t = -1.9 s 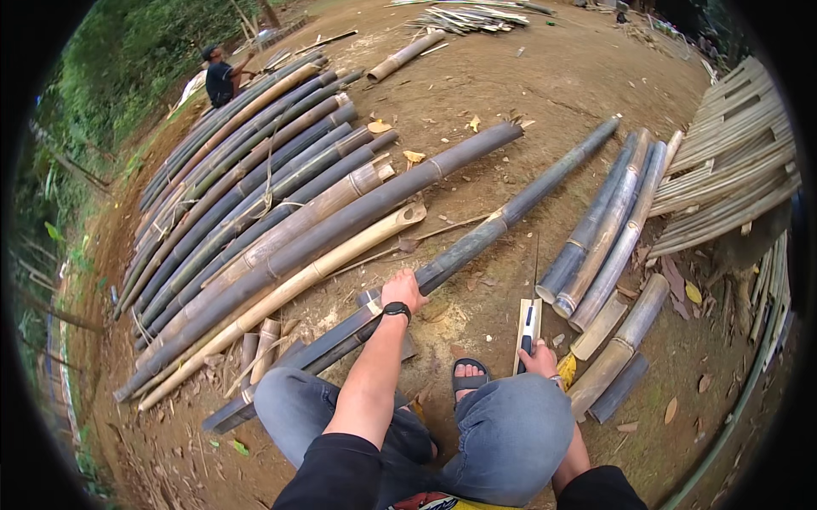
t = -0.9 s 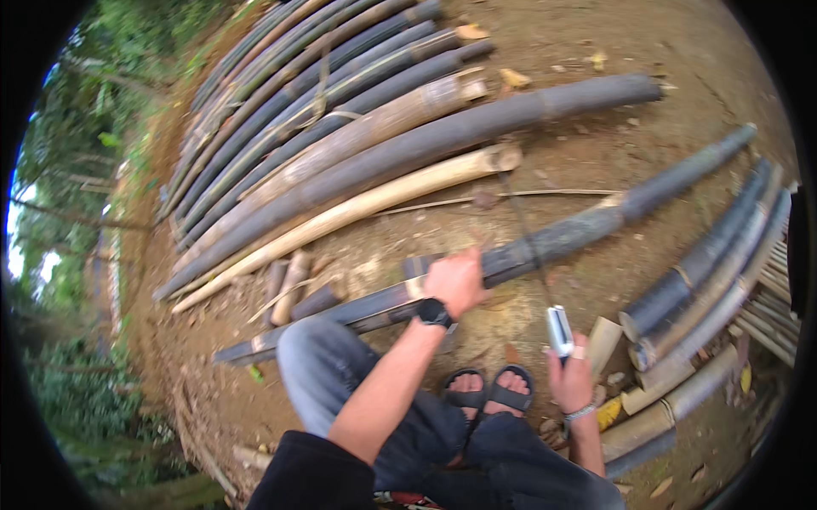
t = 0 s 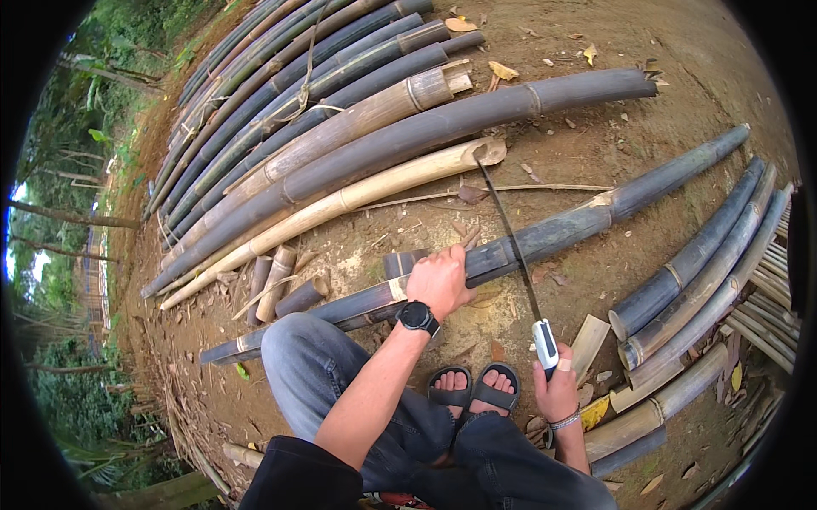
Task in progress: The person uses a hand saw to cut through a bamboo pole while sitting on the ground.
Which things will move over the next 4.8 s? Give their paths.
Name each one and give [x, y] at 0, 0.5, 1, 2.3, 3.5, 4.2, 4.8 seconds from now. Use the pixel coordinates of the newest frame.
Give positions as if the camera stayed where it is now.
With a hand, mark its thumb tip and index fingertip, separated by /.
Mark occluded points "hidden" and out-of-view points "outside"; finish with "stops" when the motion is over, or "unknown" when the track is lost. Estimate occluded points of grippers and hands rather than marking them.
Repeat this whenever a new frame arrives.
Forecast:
hand saw with white and black handle: [540, 324] [528, 321] [527, 313] [518, 287] [533, 342] [538, 345] [517, 283]
right hand: [536, 363]/[555, 344] [526, 364]/[546, 344] [525, 358]/[544, 341] [521, 343]/[540, 324] [530, 383]/[549, 366] [535, 386]/[554, 372] [518, 332]/[538, 318]

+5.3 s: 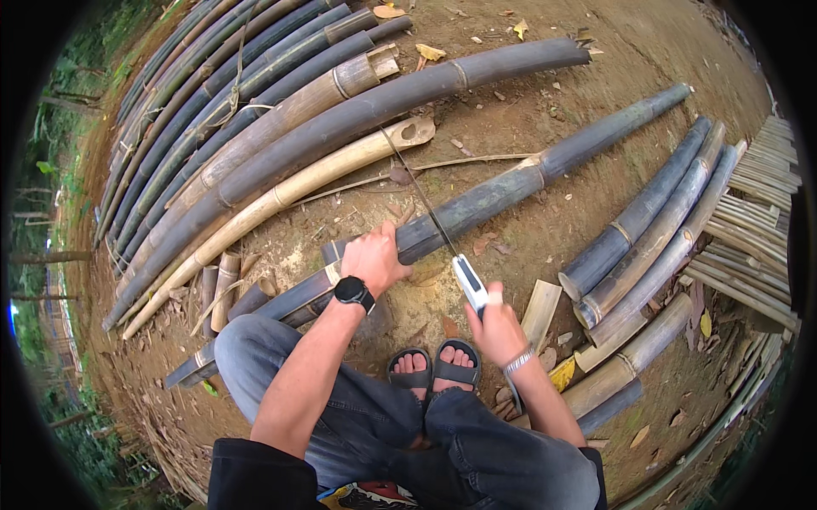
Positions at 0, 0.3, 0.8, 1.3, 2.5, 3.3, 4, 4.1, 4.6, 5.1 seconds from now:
hand saw with white and black handle: [460, 259] [463, 267] [459, 263] [486, 317] [488, 322] [495, 335] [462, 280] [494, 333] [469, 315] [445, 270]
right hand: [469, 307]/[487, 292] [475, 317]/[493, 300] [471, 310]/[487, 294] [493, 360]/[510, 342] [490, 356]/[509, 342] [493, 364]/[510, 348] [474, 328]/[491, 314] [489, 361]/[507, 346] [480, 355]/[496, 342] [463, 330]/[481, 317]

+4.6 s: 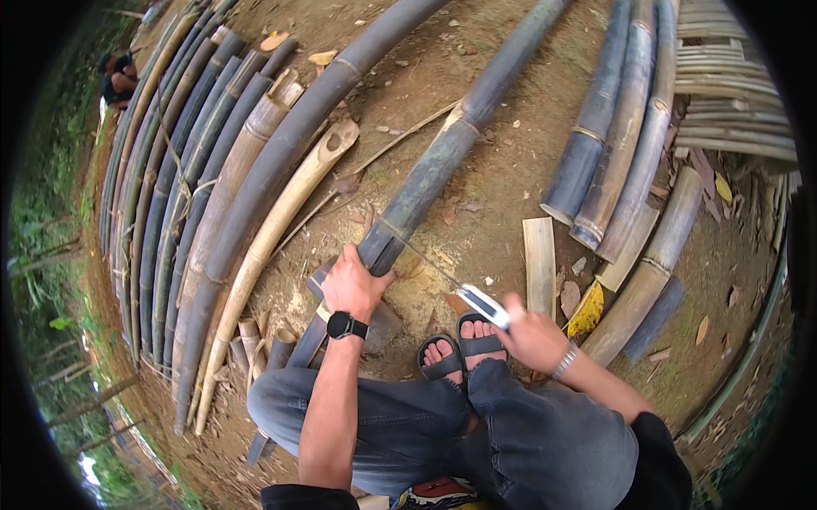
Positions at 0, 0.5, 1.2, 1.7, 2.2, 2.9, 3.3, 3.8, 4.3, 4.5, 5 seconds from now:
hand saw with white and black handle: [462, 288] [420, 256] [461, 291] [419, 256] [411, 237] [499, 295] [501, 292] [501, 290] [463, 260] [472, 266] [499, 296]
right hand: [490, 323]/[501, 304] [463, 305]/[476, 285] [484, 320]/[496, 300] [461, 302]/[474, 283] [452, 284]/[465, 265] [511, 319]/[521, 297] [511, 324]/[524, 304] [509, 319]/[521, 297] [489, 300]/[500, 281] [491, 303]/[502, 281] [507, 321]/[519, 299]

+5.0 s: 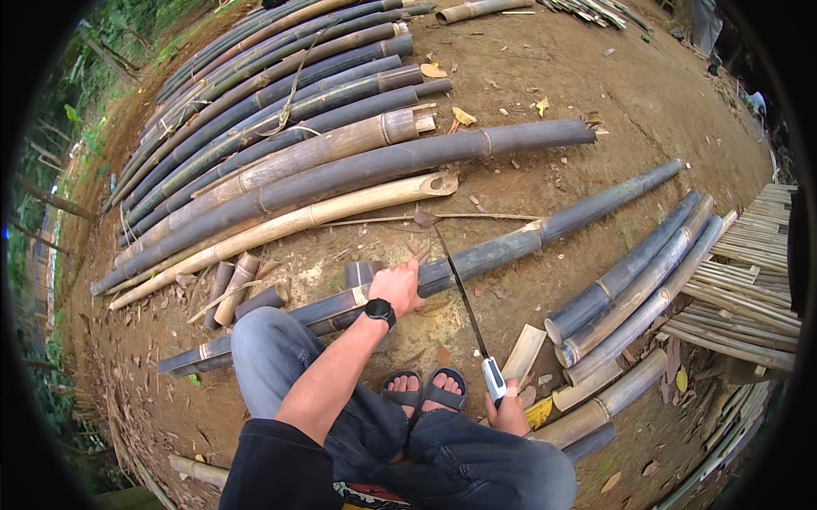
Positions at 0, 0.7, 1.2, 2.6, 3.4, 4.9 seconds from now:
hand saw with white and black handle: [488, 361] [475, 315] [492, 354] [477, 318] [538, 337] [561, 334]
left hand: [423, 301]/[407, 273] [423, 300]/[408, 272] [422, 299]/[409, 272] [424, 301]/[409, 275] [416, 299]/[401, 277] [410, 268]/[391, 255]
right hand: [483, 383]/[500, 371] [478, 354]/[495, 345] [487, 380]/[503, 367] [480, 361]/[495, 351] [518, 366]/[536, 359] [541, 360]/[556, 356]

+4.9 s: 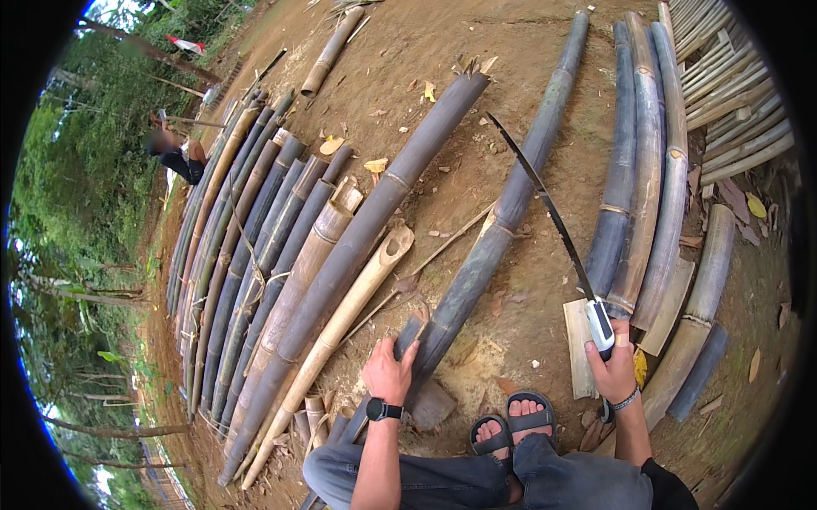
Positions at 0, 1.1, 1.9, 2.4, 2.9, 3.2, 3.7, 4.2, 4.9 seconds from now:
hand saw with white and black handle: [594, 302] [707, 344] [703, 336] [668, 315] [627, 297] [596, 285] [684, 285] [662, 235] hidden
long split bamboo slat, dark outside and pale inside: [370, 398] hidden [516, 293] [528, 283] [538, 296] [541, 286] stops
right hand: [589, 343]/[603, 328] [686, 384]/[699, 378] [682, 373]/[693, 369] [650, 358]/[666, 347] unknown

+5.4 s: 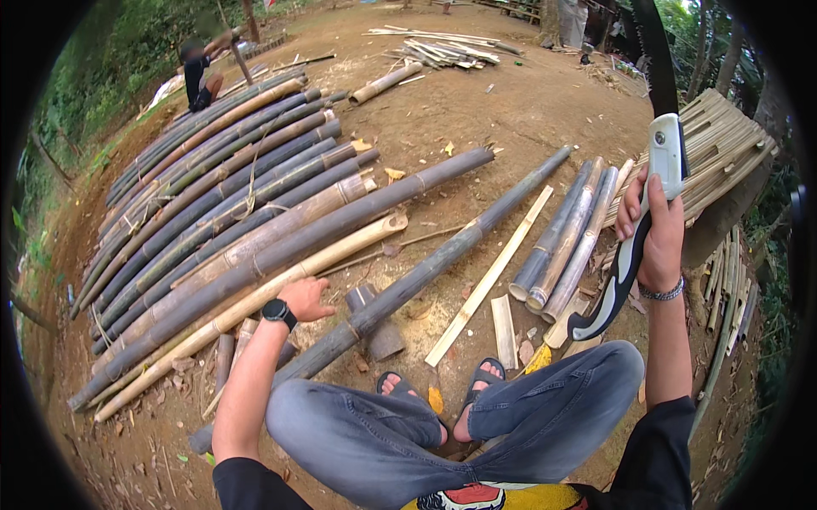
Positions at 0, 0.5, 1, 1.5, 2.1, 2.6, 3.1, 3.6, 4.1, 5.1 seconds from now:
hand saw with white and black handle: [665, 122] [550, 179] [579, 248] [571, 256] [540, 242] [538, 257] [533, 274] [492, 298] [448, 305] [470, 315]
left hand: [333, 311]/[325, 286] [383, 326]/[362, 291] [352, 345]/[315, 315] [320, 450]/[320, 449] [453, 449]/[422, 444] [456, 417]/[438, 390] [390, 325]/[371, 295] [367, 337]/[353, 318] [370, 335]/[350, 304] [398, 309]/[376, 282]
right hand: [650, 173]/[634, 179] [545, 222]/[536, 230] [567, 280]/[565, 278] [552, 287]/[550, 282] [524, 278]/[533, 265] [524, 286]/[533, 284] [523, 301]/[528, 290] [488, 324]/[498, 322] [456, 332]/[466, 329] [473, 343]/[483, 338]

